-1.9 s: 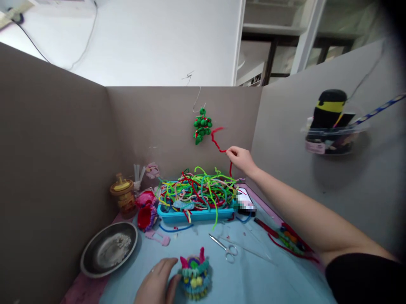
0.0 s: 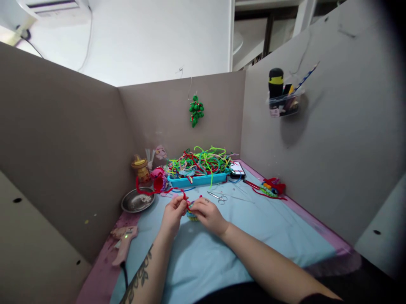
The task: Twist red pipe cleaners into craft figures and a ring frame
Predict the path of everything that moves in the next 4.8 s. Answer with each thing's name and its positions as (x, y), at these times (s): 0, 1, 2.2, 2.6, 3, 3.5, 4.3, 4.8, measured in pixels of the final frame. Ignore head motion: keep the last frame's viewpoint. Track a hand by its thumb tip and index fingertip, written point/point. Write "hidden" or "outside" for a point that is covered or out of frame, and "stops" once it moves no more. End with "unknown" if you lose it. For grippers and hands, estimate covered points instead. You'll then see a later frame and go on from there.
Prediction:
red pipe cleaner: (174, 191) (190, 197) (210, 200) (205, 202) (201, 204) (199, 208) stops
left hand: (187, 200)/(188, 199) (197, 210)/(199, 212) (192, 208)/(194, 210) (192, 208)/(193, 210) (197, 207)/(198, 211) (202, 210)/(203, 205) (201, 207)/(198, 207) (196, 205)/(197, 208)
right hand: (195, 211)/(189, 211) (198, 205)/(198, 203) (197, 205)/(192, 203) (197, 204)/(195, 205) (198, 199)/(199, 203) (197, 203)/(197, 208) (202, 197)/(201, 202) (197, 203)/(197, 204)

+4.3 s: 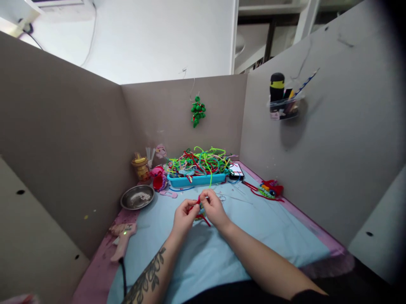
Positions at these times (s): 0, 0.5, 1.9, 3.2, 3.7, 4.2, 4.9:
red pipe cleaner: (200, 209) (198, 208) (192, 205) (185, 198) (196, 198) (200, 195) (197, 203)
left hand: (200, 205)/(198, 206) (196, 203)/(196, 206) (190, 207)/(191, 209) (193, 204)/(193, 207) (195, 208)/(198, 209) (191, 207)/(192, 209) (190, 202)/(191, 205)
right hand: (202, 195)/(201, 201) (197, 202)/(196, 203) (197, 208)/(195, 210) (195, 208)/(195, 211) (196, 211)/(194, 213) (198, 211)/(186, 206) (194, 206)/(191, 208)

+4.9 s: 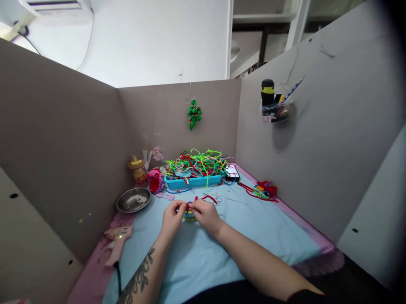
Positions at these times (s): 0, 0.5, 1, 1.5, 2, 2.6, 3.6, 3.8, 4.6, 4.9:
left hand: (186, 204)/(187, 207) (186, 202)/(186, 205) (188, 206)/(189, 205) (188, 208)/(189, 207) (186, 205)/(187, 209) (189, 209)/(186, 214) (189, 205)/(187, 213) (191, 205)/(190, 212) (187, 203)/(186, 211) (189, 207)/(186, 217)

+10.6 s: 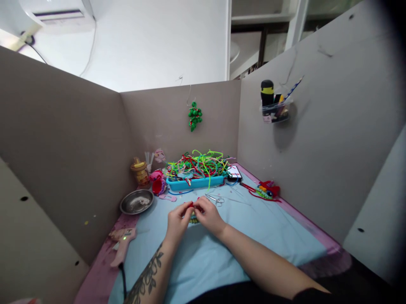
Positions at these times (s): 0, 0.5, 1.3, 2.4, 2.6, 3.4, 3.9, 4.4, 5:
left hand: (193, 210)/(193, 204) (191, 206)/(193, 206) (195, 211)/(192, 209) (187, 206)/(189, 203) (190, 210)/(193, 208) (189, 206)/(190, 203) (191, 213)/(196, 210) (191, 213)/(197, 212) (192, 211)/(194, 210)

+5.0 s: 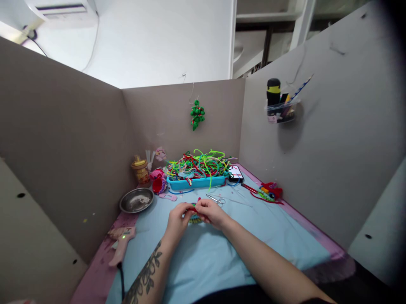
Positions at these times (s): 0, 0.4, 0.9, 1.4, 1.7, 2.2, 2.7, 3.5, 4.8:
left hand: (193, 211)/(195, 210) (191, 210)/(193, 208) (192, 211)/(195, 211) (194, 209)/(195, 206) (192, 207)/(195, 206) (197, 209)/(197, 213) (196, 211)/(199, 217) stops

